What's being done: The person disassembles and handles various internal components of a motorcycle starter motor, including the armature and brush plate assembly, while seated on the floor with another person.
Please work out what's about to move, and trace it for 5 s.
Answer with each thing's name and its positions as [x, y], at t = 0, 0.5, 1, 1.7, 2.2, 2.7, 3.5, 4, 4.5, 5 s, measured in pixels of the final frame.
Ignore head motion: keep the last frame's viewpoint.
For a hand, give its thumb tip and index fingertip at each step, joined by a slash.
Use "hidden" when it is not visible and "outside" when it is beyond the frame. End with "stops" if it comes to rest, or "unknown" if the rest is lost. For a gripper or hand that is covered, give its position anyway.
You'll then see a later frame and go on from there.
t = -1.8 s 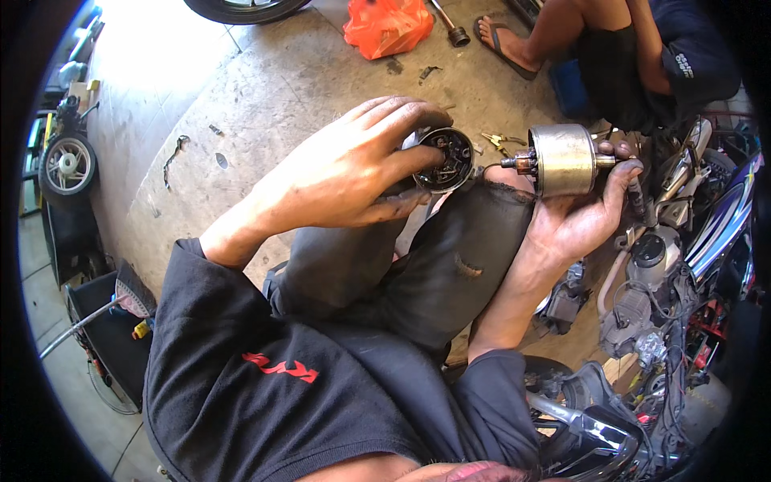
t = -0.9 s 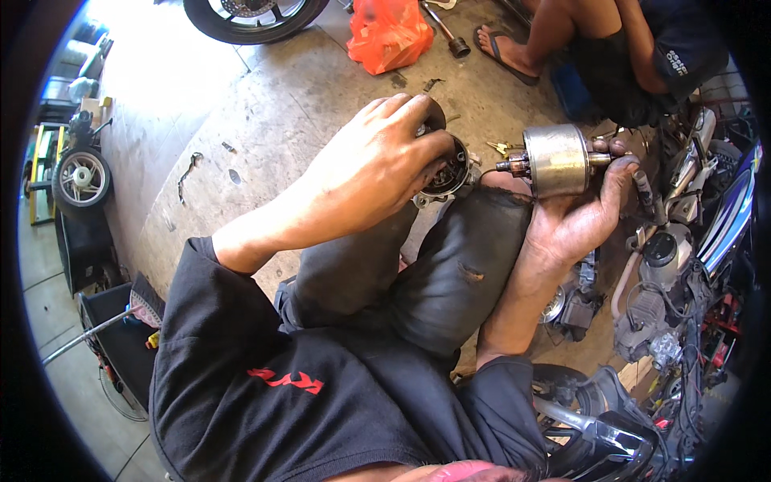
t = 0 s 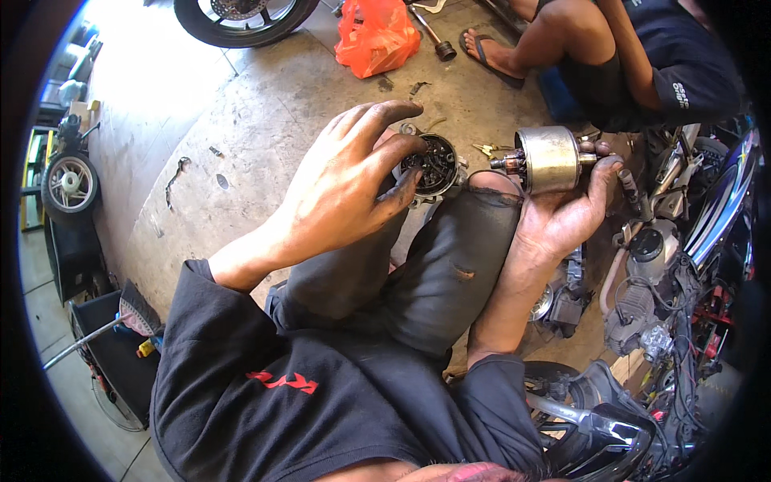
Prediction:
cylindrical starter motor housing with armature: [548, 159] [553, 160] [588, 148] [636, 113] [616, 100] [614, 100] [616, 103] [613, 98] stops
starter motor end cap with brush plate: [430, 165] [427, 167] [499, 70] [560, 29] [539, 27] [536, 29] [545, 62] [537, 65] [534, 55] [532, 39]
left hand: [410, 173]/[419, 146] [409, 206]/[424, 124] [487, 123]/[489, 18] [573, 72]/[541, 4] [558, 67]/[524, 9] [562, 65]/[524, 20] [551, 81]/[546, 50] [549, 61]/[544, 55] [533, 31]/[543, 42] [515, 6]/[540, 30]
right hand: [614, 165]/[601, 146] [607, 170]/[597, 154] [618, 170]/[612, 142] [657, 144]/[654, 122] [634, 129]/[632, 110] [630, 126]/[627, 115] [630, 128]/[627, 115] [637, 131]/[635, 115] stops

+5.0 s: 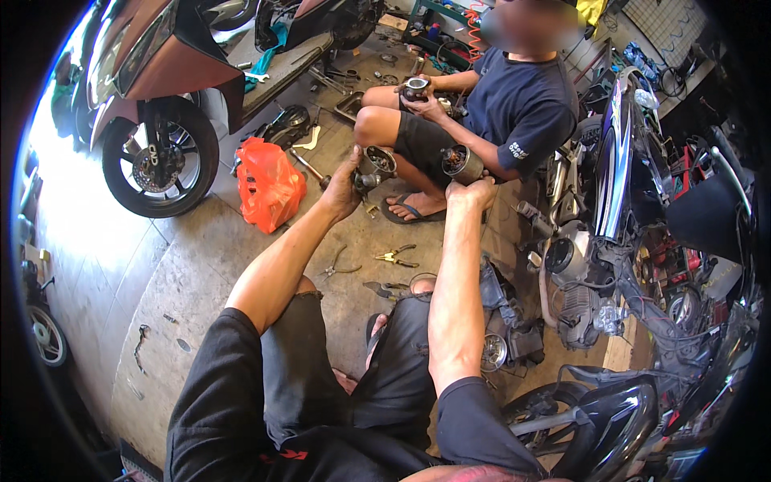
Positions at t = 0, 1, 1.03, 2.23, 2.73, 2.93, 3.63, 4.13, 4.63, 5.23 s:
cylindrical starter motor housing with armature: [461, 164] [455, 163] [454, 161] [458, 159] [480, 151] [474, 150] [451, 152] [436, 155] [368, 152] [332, 158]
starter motor end cap with brush plate: [376, 165] [280, 232] [274, 241] hidden hidden [277, 280] stops
left hand: [354, 145]/[381, 152] [258, 214]/[283, 215] [250, 226]/[274, 227] [303, 303]/[297, 302] [283, 305]/[279, 306] [273, 316]/[270, 318] [254, 284]/[253, 285] [390, 196]/[375, 135] [349, 169]/[364, 155] [314, 152]/[334, 150]
right hand: [492, 176]/[485, 168] [493, 175]/[481, 162] [491, 173]/[479, 161] [493, 168]/[483, 157] [504, 159]/[495, 139] [502, 154]/[493, 140] [480, 146]/[461, 125] [473, 147]/[454, 133] [431, 149]/[419, 138] [440, 349]/[449, 340]

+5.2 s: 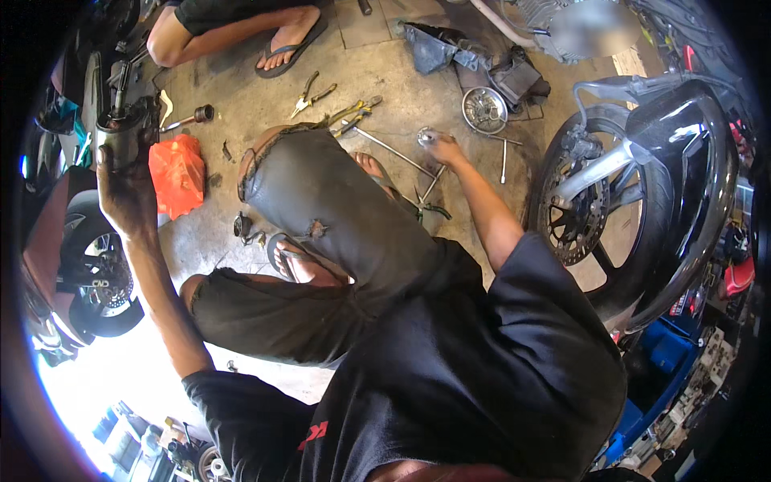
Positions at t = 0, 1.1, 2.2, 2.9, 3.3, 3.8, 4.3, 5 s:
cylindrical starter motor housing with armature: [120, 137] [109, 170] [112, 163] [110, 170] [112, 165] [113, 164] [109, 168] [90, 216]
round silver starter motor front cover: [428, 137] [363, 84] [345, 77] [354, 72] [359, 76] [359, 73] [412, 117] hidden
left hand: [101, 161]/[119, 130] [98, 192]/[111, 155] [101, 190]/[109, 148] [97, 194]/[109, 148] [98, 190]/[112, 145] [101, 190]/[112, 144] [99, 196]/[107, 137] [86, 274]/[87, 157]
right hand: [429, 142]/[431, 126] [355, 102]/[365, 77] [340, 98]/[352, 62] [375, 92]/[355, 57] [381, 95]/[357, 62] [381, 85]/[355, 60] [403, 131]/[411, 109] [298, 46]/[301, 34]

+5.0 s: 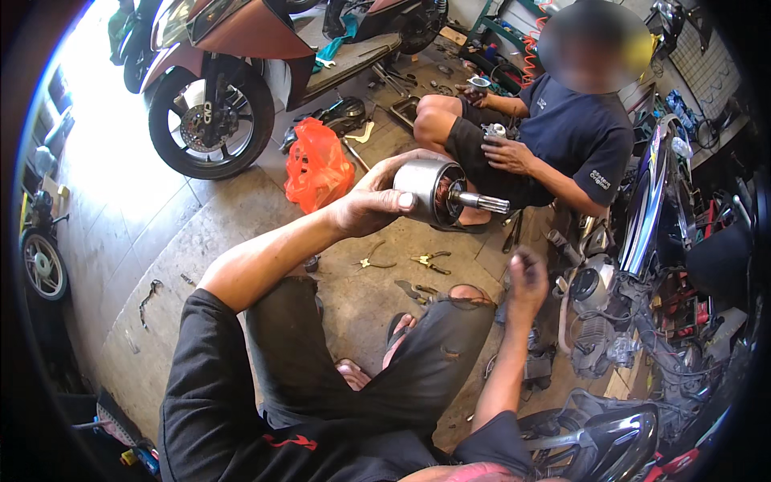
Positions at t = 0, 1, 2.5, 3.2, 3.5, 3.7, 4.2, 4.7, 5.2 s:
cylindrical starter motor housing with armature: [430, 190] [430, 219] [431, 209] [428, 206] [428, 202] [428, 202] [431, 206] [439, 206] [470, 191]
left hand: [410, 203]/[448, 161] [411, 270]/[459, 185] [415, 249]/[456, 176] [412, 243]/[455, 173] [410, 236]/[452, 168] [411, 236]/[451, 167] [415, 239]/[456, 170] [424, 240]/[461, 171] [461, 249]/[459, 153]
right hand: [510, 263]/[515, 258] [439, 266]/[474, 214] [459, 249]/[487, 211] [444, 244]/[479, 205] [457, 240]/[488, 208] [459, 235]/[484, 206] [475, 234]/[482, 211] [496, 238]/[497, 214] [530, 195]/[504, 177]

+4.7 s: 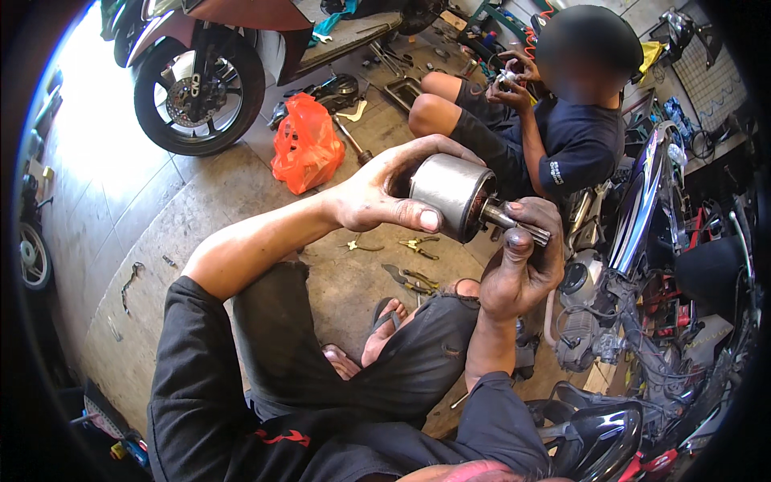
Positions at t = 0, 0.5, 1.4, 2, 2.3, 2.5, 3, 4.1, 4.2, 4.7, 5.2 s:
cylindrical starter motor housing with armature: [452, 196] [480, 181] [466, 189] [480, 219] [487, 236] [484, 233] [480, 231] [471, 204] [470, 203] [478, 224] [485, 224]
left hand: [436, 233]/[473, 159] [471, 243]/[471, 139] [466, 237]/[458, 145] [473, 264]/[479, 167] [474, 277]/[481, 179] [474, 274]/[480, 179] [468, 271]/[478, 175] [471, 261]/[465, 158] [469, 261]/[464, 157] [461, 279]/[467, 166] [462, 278]/[454, 201]
right hand: [515, 236]/[511, 208] [541, 190]/[514, 169] [473, 200]/[480, 185] [465, 220]/[475, 199] [464, 216]/[463, 200] [469, 210]/[460, 195] [474, 214]/[466, 200] [494, 218]/[504, 207] [492, 218]/[501, 206] [501, 225]/[514, 215] [503, 222]/[517, 212]

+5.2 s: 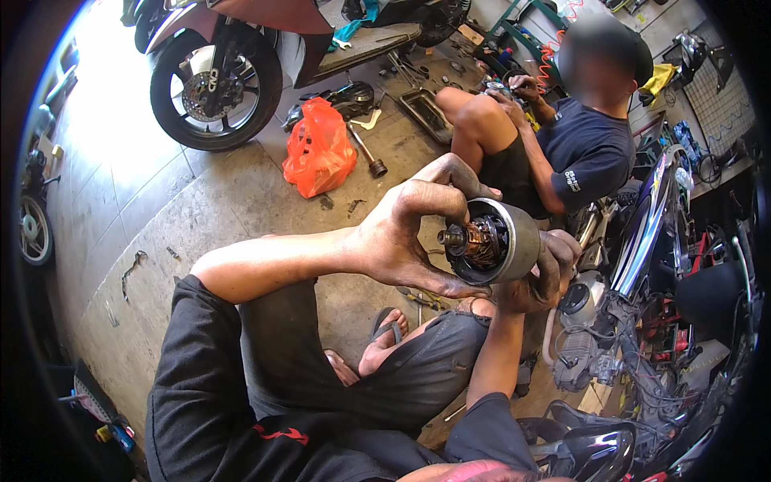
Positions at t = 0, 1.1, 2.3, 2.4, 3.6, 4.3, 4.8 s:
cylindrical starter motor housing with armature: [494, 241] [493, 237] [492, 232] [492, 232] [491, 236] [486, 182] [472, 183]
left hand: [469, 292]/[466, 218] [466, 292]/[479, 234] [470, 286]/[472, 227] [470, 287]/[473, 225] [474, 282]/[475, 227] [494, 220]/[465, 137] [486, 186]/[472, 146]
right hand: [511, 240]/[525, 231] [508, 246]/[527, 236] [504, 242]/[521, 231] [504, 242]/[521, 231] [500, 233]/[511, 220] [489, 215]/[498, 207] [468, 214]/[477, 211]

